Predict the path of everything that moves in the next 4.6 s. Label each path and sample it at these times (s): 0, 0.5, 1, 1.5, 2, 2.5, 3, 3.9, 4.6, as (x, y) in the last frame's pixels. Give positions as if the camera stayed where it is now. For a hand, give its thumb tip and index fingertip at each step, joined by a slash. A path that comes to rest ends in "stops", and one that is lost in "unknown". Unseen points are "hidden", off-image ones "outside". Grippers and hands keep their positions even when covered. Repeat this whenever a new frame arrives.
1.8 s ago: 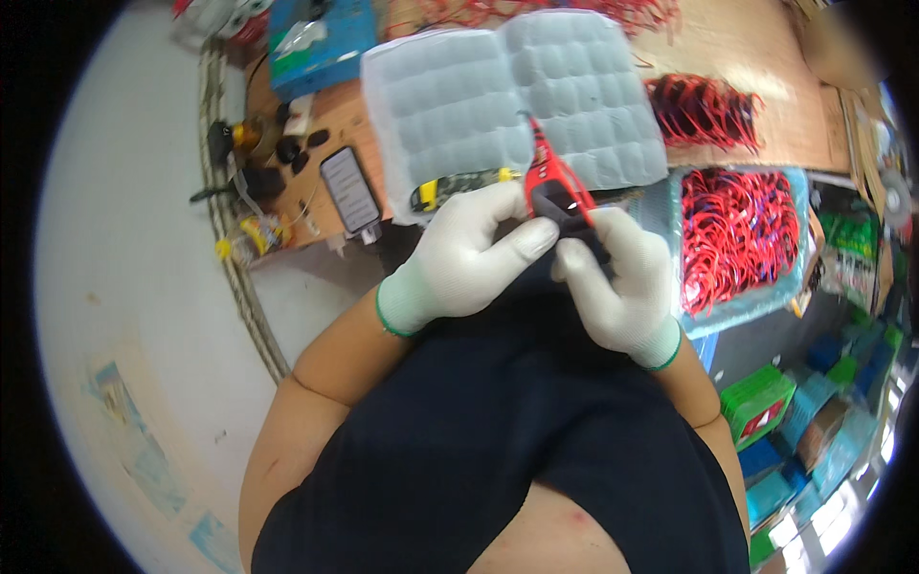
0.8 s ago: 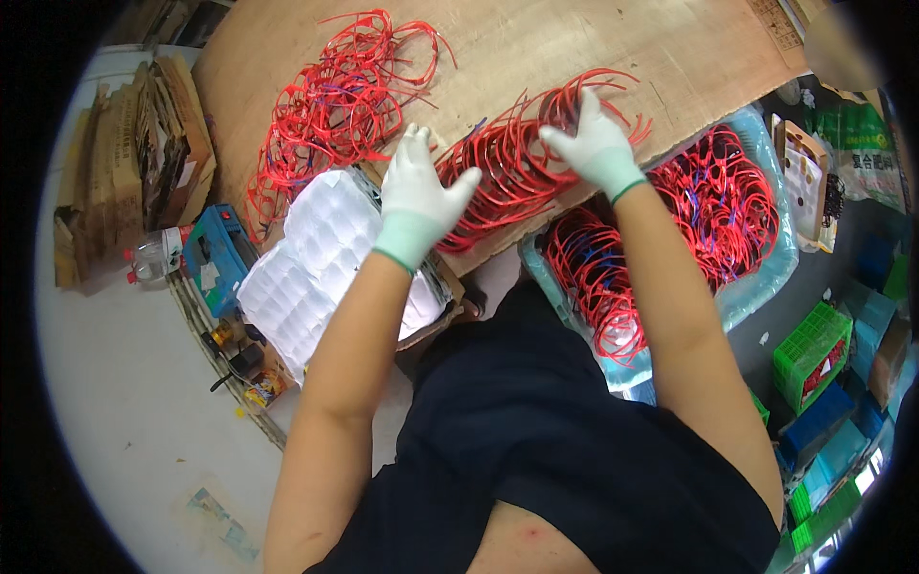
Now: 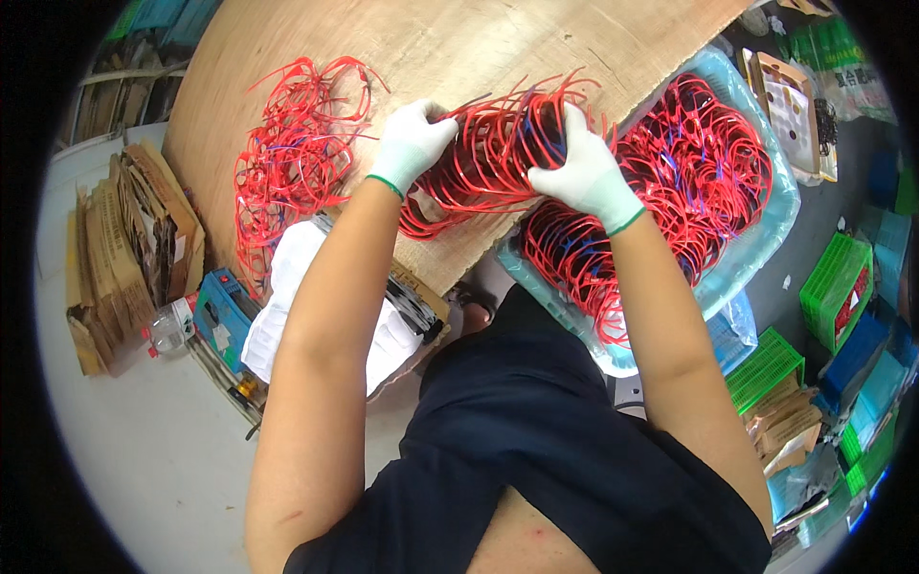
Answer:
stack of red sunglasses: (492, 152) (480, 157) (518, 159) (665, 212) (658, 215) (652, 208) (638, 197) (642, 194) (647, 189)
left hand: (453, 125)/(438, 117) (429, 173)/(379, 184) (474, 172)/(455, 133) (623, 191)/(601, 134) (630, 219)/(653, 166) (615, 230)/(650, 169) (469, 345)/(483, 296) (416, 404)/(400, 365) (429, 411)/(412, 375)
right hand: (532, 171)/(568, 103) (523, 173)/(549, 109) (558, 194)/(596, 140) (672, 249)/(705, 236) (651, 249)/(681, 215) (637, 235)/(672, 195) (620, 203)/(639, 163) (662, 234)/(712, 228) (587, 176)/(614, 141)

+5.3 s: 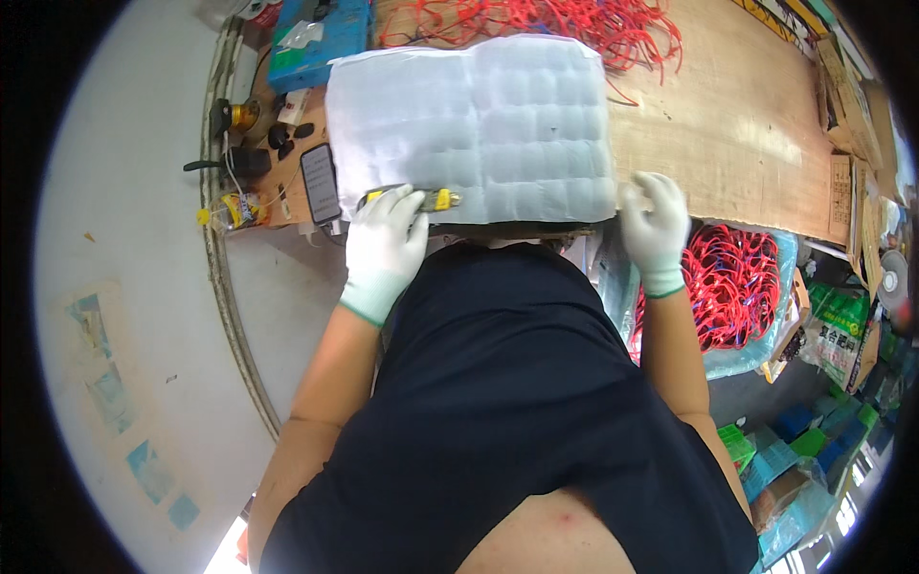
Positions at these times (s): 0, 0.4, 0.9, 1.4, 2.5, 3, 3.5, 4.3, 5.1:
white tissue sheet: (471, 132) (485, 136) (460, 126) (456, 123) (570, 180) (662, 292) (760, 323) hidden hidden
yellow and black utility knife: (416, 199) (435, 200) (433, 203) (369, 220) (409, 195) stops
left hand: (422, 217)/(420, 196) (431, 213)/(432, 190) (425, 214)/(428, 191) (371, 245)/(364, 211) (583, 196)/(599, 190) (660, 292)/(673, 270) (616, 263)/(618, 249) (501, 269)/(497, 255) (569, 267)/(569, 252)
right hand: (635, 190)/(646, 178) (592, 188)/(605, 196) (468, 165)/(481, 159) (462, 169)/(472, 163) (530, 277)/(535, 261) (671, 315)/(694, 295) (746, 323)/(765, 326) (639, 224)/(640, 223) (702, 251)/(721, 243)

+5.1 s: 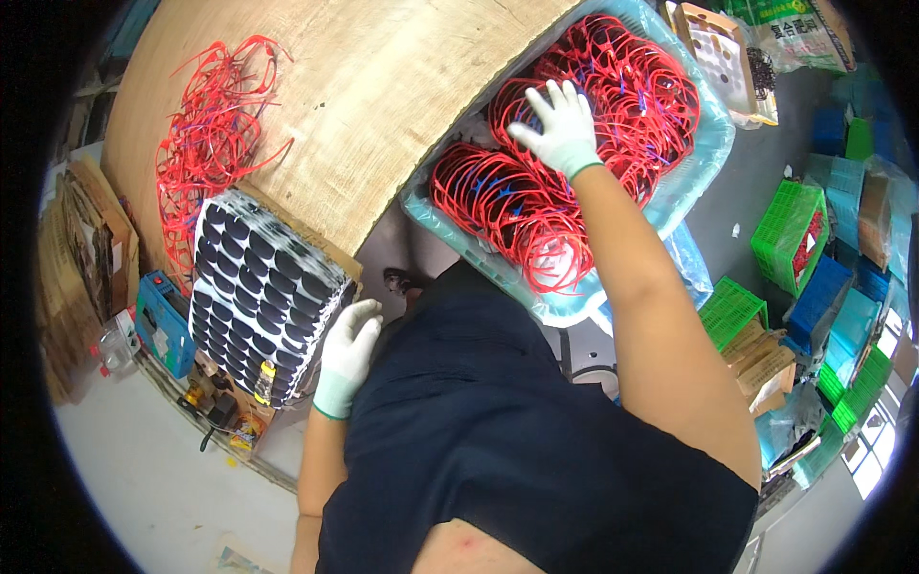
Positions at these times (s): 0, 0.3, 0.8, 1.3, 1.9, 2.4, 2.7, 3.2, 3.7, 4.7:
left hand: (375, 325)/(375, 304) (376, 334)/(376, 315) (369, 327)/(370, 309) (363, 344)/(362, 324) (275, 417)/(273, 400) (190, 331)/(185, 316) (165, 248)/(167, 247) (168, 224)/(173, 235) (144, 267)/(143, 267) (173, 207)/(177, 220)
right hand: (517, 127)/(534, 91) (503, 127)/(526, 88) (594, 164)/(634, 137) (603, 154)/(639, 144) (303, 297)/(289, 271) (329, 177)/(338, 149) (355, 173)/(361, 121) (351, 179)/(360, 126) (353, 165)/(362, 113) unknown

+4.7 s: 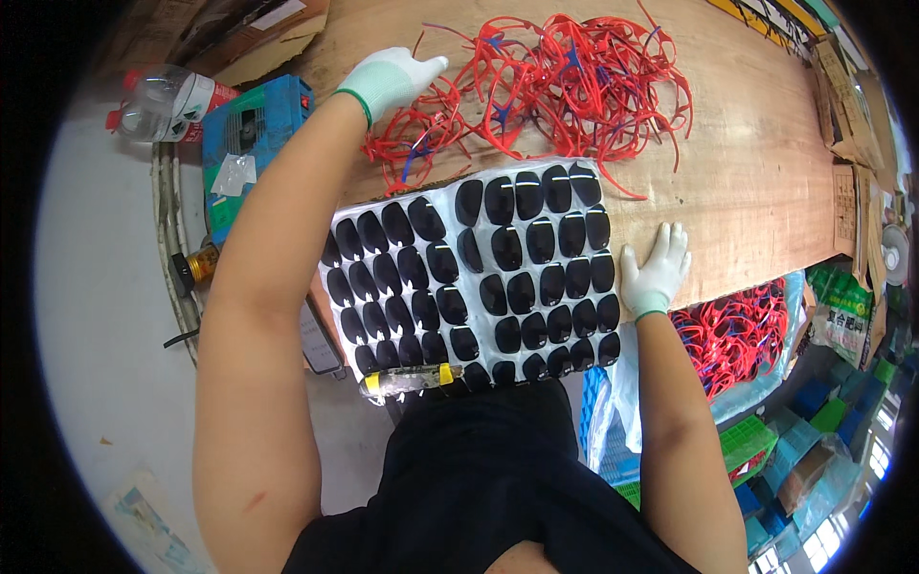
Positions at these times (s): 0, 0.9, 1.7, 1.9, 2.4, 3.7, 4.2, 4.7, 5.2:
red glasses frame: (409, 132) (382, 296) (337, 452) (337, 462) (360, 460) (453, 455) (494, 466) (429, 474) (405, 479)
dark sunglass lens: (470, 201) (470, 201) (470, 201) (470, 201) (483, 185) (500, 487) (508, 492) (434, 499) (407, 501)
left hand: (448, 63)/(408, 73) (404, 346)/(405, 296) (356, 479)/(351, 451) (340, 484)/(349, 465) (369, 485)/(370, 465) (472, 482)/(460, 446) (503, 490)/(506, 472) (425, 498)/(441, 484) (403, 504)/(413, 491)

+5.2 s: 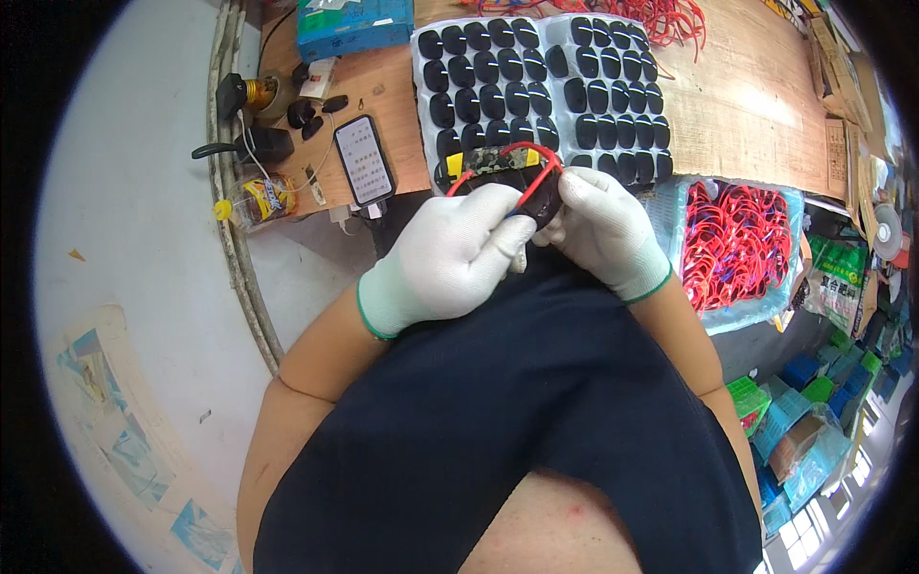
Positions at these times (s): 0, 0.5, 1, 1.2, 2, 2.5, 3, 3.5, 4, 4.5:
red glasses frame: (524, 198) (526, 186) (572, 157) (622, 168) (690, 133) (560, 146) (551, 159) (634, 132) (586, 111) (553, 114)
dark sunglass lens: (540, 199) (532, 189) (589, 177) hidden hidden hidden hidden hidden hidden hidden
dark sunglass lens: (526, 32) (526, 32) (526, 32) (526, 32) (543, 90) (560, 167) (549, 179) (641, 149) (586, 115) (560, 125)
left hand: (526, 221)/(527, 221) (532, 203)/(540, 199) (575, 201)/(579, 173) (609, 212)/(612, 184) (614, 78)/(605, 74) (529, 146)/(557, 139) (523, 156)/(527, 167) (616, 134)/(618, 137) (578, 138)/(577, 145) (542, 146)/(554, 155)
right hand: (564, 175)/(554, 204) (560, 193)/(543, 193) (589, 180)/(570, 185) (616, 194)/(633, 150) (689, 175)/(679, 136) (581, 189)/(555, 195) (565, 199)/(558, 203) (646, 164)/(646, 155) (598, 145)/(590, 147) (564, 158)/(550, 158)

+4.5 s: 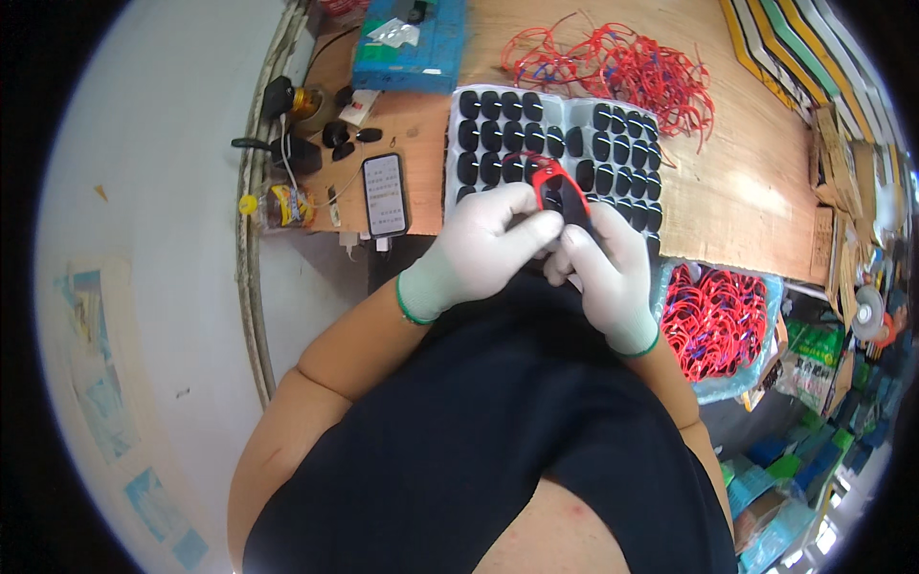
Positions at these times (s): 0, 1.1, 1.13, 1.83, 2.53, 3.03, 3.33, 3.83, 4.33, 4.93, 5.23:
red glasses frame: (566, 194) (505, 240) (501, 232) (680, 194) (672, 206) stops
red glasses frame: hidden hidden hidden (525, 64) (521, 73) (475, 88) (501, 237) (518, 214) (550, 254) (599, 253) (579, 249)
dark sunglass lens: (570, 205) (501, 254) (497, 242) hidden hidden hidden hidden hidden hidden hidden hidden
dark sunglass lens: (602, 118) (602, 118) (602, 118) (602, 118) (602, 118) (592, 116) (593, 112) (556, 242) (562, 269) (621, 264) (597, 259)
left hand: (552, 220)/(560, 228) (486, 260)/(520, 212) (482, 250)/(515, 198) (519, 11)/(506, 26) (501, 27)/(500, 49) (485, 119)/(472, 80) (506, 278)/(507, 255) (513, 245)/(526, 225) (542, 289)/(551, 287) (604, 286)/(606, 286) (585, 281)/(586, 280)
right hand: (568, 232)/(556, 230) (516, 295)/(505, 258) (514, 311)/(499, 254) (675, 212)/(674, 201) (629, 136)/(632, 130) (596, 125)/(605, 115) (599, 120)/(603, 106) (553, 243)/(566, 206) (588, 252)/(546, 261) (634, 244)/(610, 254) (611, 241)/(586, 254)

